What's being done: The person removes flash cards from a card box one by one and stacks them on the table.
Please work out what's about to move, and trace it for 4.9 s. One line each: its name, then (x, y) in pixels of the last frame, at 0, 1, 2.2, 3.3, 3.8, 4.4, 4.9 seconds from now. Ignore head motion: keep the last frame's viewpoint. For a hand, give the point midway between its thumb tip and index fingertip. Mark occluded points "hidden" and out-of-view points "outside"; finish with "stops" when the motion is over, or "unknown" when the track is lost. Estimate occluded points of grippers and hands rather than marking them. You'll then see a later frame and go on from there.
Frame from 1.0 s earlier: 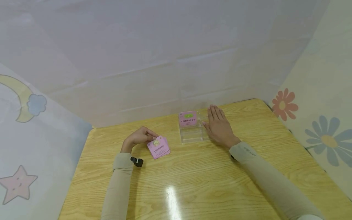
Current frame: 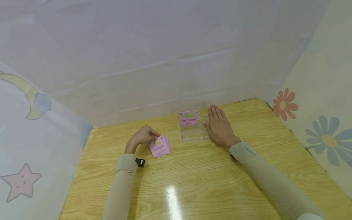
left hand: (161, 138) (163, 132) (167, 122) (181, 115) (187, 114) (192, 113) (198, 114)

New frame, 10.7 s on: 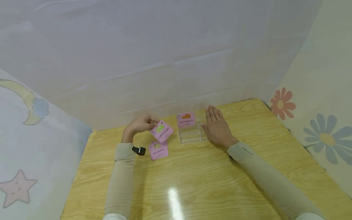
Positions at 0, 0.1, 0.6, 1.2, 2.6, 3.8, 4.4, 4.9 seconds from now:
pink cabbage flash card: (162, 131) (161, 133) (160, 141) (158, 145) (157, 147) stops
left hand: (162, 125) (161, 126) (160, 134) (161, 138) (161, 139) (163, 134) (168, 129) (170, 122)

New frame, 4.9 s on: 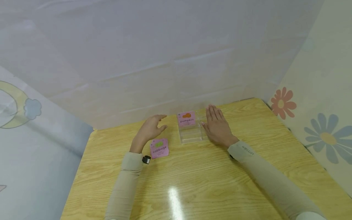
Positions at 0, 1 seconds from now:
left hand: (170, 122) (180, 115)

